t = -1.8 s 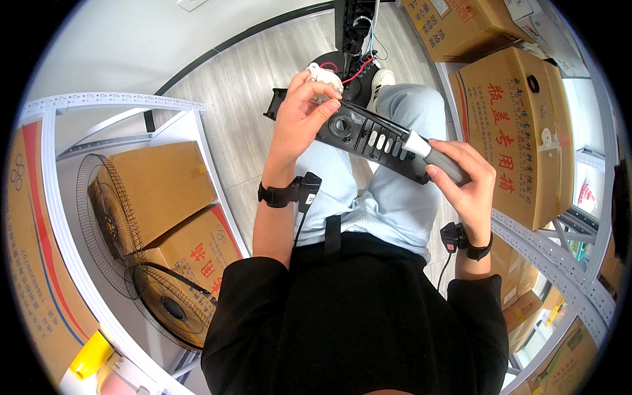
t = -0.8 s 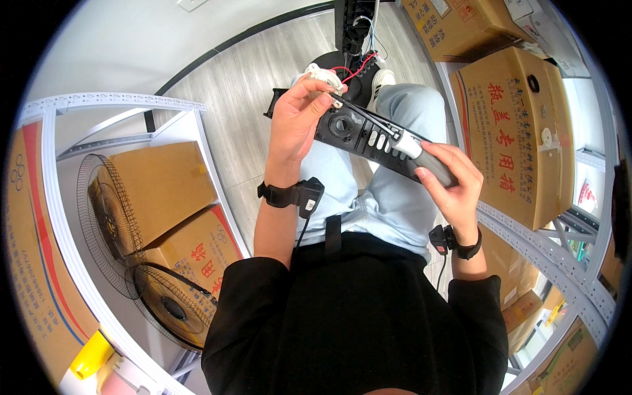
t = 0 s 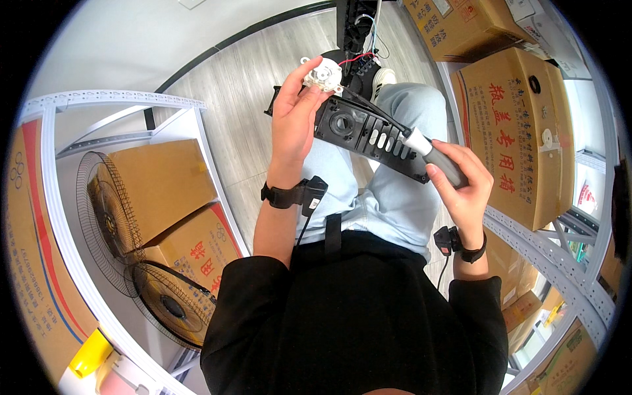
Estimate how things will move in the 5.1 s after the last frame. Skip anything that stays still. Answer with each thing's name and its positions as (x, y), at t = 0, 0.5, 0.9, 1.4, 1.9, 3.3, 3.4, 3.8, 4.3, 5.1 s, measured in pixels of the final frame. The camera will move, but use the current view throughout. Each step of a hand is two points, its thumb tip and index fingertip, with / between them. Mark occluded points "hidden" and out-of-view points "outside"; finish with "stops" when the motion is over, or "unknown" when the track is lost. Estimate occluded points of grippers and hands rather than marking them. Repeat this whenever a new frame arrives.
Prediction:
gray and white screwdriver: (418, 142) (412, 144) (409, 145) (408, 144) (409, 145) (404, 137) (404, 138) (402, 141) (399, 147) (393, 141)
left hand: (320, 89)/(318, 59) (329, 93)/(312, 58) (330, 93)/(320, 60) (334, 97)/(328, 63) (336, 98)/(335, 67) (329, 95)/(330, 66) (329, 95)/(330, 65) (330, 95)/(331, 66) (330, 95)/(331, 68) (324, 93)/(323, 65)
right hand: (430, 167)/(436, 145) (425, 168)/(432, 146) (422, 170)/(429, 147) (422, 169)/(428, 147) (422, 168)/(430, 146) (417, 163)/(419, 141) (417, 164)/(418, 142) (420, 159)/(414, 147) (422, 150)/(403, 152) (412, 158)/(404, 148)

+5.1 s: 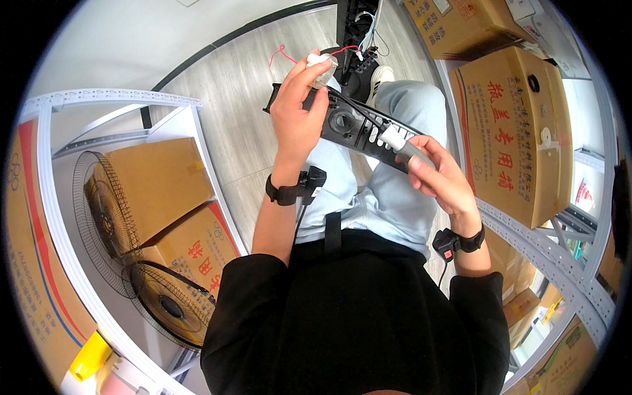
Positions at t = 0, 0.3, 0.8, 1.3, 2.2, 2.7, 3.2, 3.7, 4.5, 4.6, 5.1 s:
gray and white screwdriver: (393, 138) (393, 135) (399, 132) (401, 132) (404, 125) (406, 126) stops
left hand: (323, 90)/(323, 62) (321, 89)/(321, 60) (325, 89)/(325, 61) (326, 89)/(329, 62) (324, 87)/(328, 62) (327, 89)/(331, 63) (330, 89)/(336, 63) (330, 87)/(336, 61) (330, 89)/(334, 62) (334, 89)/(340, 63) unknown
right hand: (412, 155)/(404, 145) (413, 154)/(404, 147) (417, 162)/(421, 138) (416, 166)/(425, 138) (423, 147)/(425, 121) (424, 141)/(428, 126) (429, 143)/(430, 129) (424, 153)/(424, 134) (426, 148)/(428, 131) (429, 144)/(429, 127) (431, 138)/(428, 131)

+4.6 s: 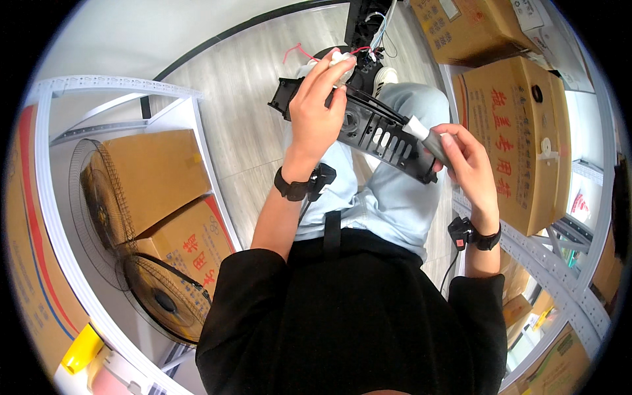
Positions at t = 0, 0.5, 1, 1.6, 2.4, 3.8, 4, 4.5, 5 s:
gray and white screwdriver: (417, 128) (417, 129) (417, 127) (420, 130) (417, 138) (465, 125) (449, 142) (396, 104) (392, 107)
white timer switch with red wires: (342, 68) (342, 68) (343, 69) (343, 69) (343, 69) (344, 77) (351, 78) (356, 82) (362, 81)
right hand: (434, 147)/(434, 131) (436, 142)/(433, 135) (435, 145)/(437, 127) (438, 144)/(433, 133) (429, 162)/(435, 141) (502, 151)/(544, 140) (481, 135)/(520, 111) (379, 108)/(383, 98) (375, 113)/(379, 102)

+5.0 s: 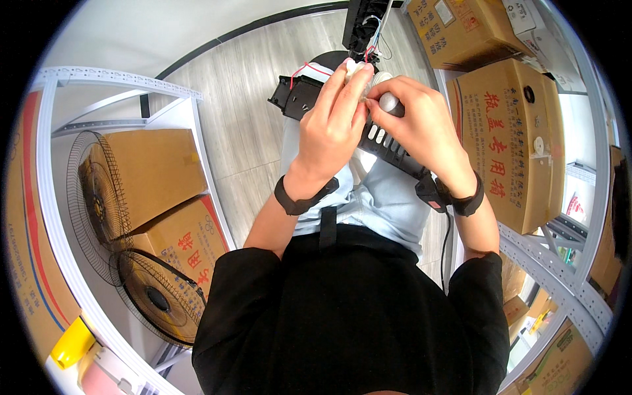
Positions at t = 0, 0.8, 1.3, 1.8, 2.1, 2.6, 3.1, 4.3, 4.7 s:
gray and white screwdriver: (387, 101) (397, 87) (393, 90) (390, 98) (398, 94) (380, 74) (379, 75) (434, 91) (431, 91)
left hand: (357, 99)/(371, 70) (368, 107)/(347, 70) (367, 105)/(351, 67) (358, 92)/(347, 68) (362, 95)/(347, 69) (362, 97)/(347, 72) (359, 93)/(344, 71) (344, 81)/(343, 68) (346, 82)/(345, 69)
right hand: (371, 106)/(376, 96) (375, 86)/(381, 76) (372, 88)/(378, 76) (370, 92)/(377, 82) (373, 93)/(376, 82) (375, 94)/(376, 84) (373, 88)/(380, 80) (528, 135)/(506, 111) (526, 129)/(503, 111)

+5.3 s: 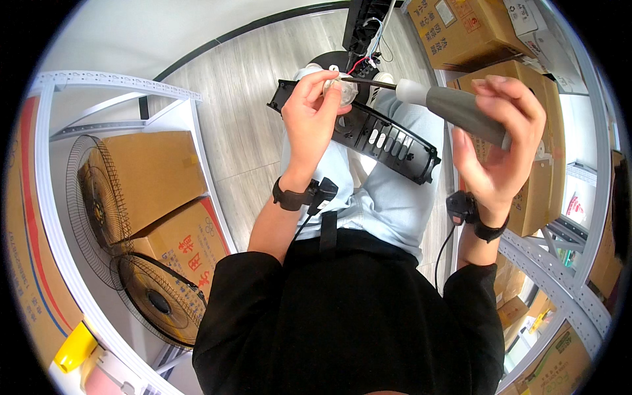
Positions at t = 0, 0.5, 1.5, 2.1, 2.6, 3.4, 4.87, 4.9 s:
gray and white screwdriver: (414, 93) (419, 97) (413, 107) (410, 109) (411, 110) (415, 121) (423, 154) (422, 154)
white timer switch with red wires: (341, 88) (329, 80) (322, 74) (318, 72) (319, 73) (321, 75) (335, 82) (335, 81)
left hand: (336, 86)/(336, 73) (328, 82)/(327, 68) (327, 78)/(311, 58) (323, 79)/(310, 59) (323, 80)/(310, 59) (327, 83)/(313, 61) (340, 92)/(329, 62) (339, 92)/(328, 62)
right hand: (454, 126)/(475, 99) (453, 125)/(476, 95) (440, 122)/(439, 110) (438, 123)/(434, 120) (439, 124)/(432, 117) (434, 139)/(431, 126) (449, 162)/(426, 155) (448, 161)/(423, 156)

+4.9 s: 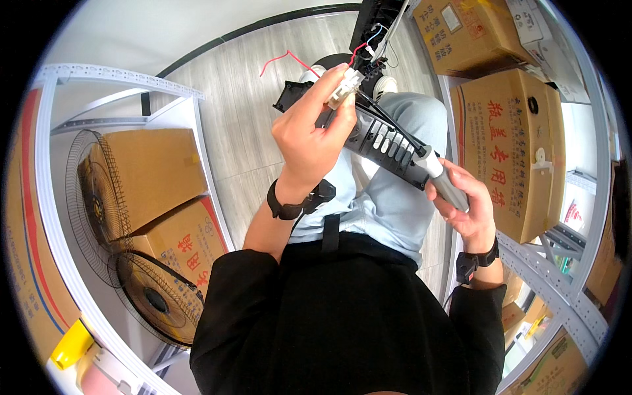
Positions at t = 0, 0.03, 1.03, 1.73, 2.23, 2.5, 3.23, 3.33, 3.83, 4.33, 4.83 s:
gray and white screwdriver: (429, 161) (427, 161) (412, 153) (417, 154) (421, 158) (423, 162) (428, 162) (426, 162) (420, 154) (422, 165) (412, 153)
white timer switch with red wires: (345, 87) (345, 86) (331, 75) (328, 78) (330, 80) (331, 82) (334, 84) (333, 83) (328, 81) (337, 82) (329, 76)
left hand: (349, 96)/(340, 66) (348, 96)/(339, 66) (333, 83)/(327, 56) (332, 87)/(323, 58) (334, 90)/(323, 61) (334, 90)/(325, 63) (337, 91)/(329, 63) (336, 89)/(328, 61) (338, 87)/(325, 61) (337, 91)/(331, 60) (331, 83)/(324, 54)
right hand: (454, 170)/(430, 163) (452, 169)/(428, 163) (437, 172)/(411, 157) (419, 190)/(426, 157) (426, 187)/(441, 159) (428, 189)/(443, 164) (460, 170)/(428, 163) (458, 172)/(426, 162) (427, 185)/(436, 152) (426, 197)/(424, 165) (418, 186)/(421, 157)

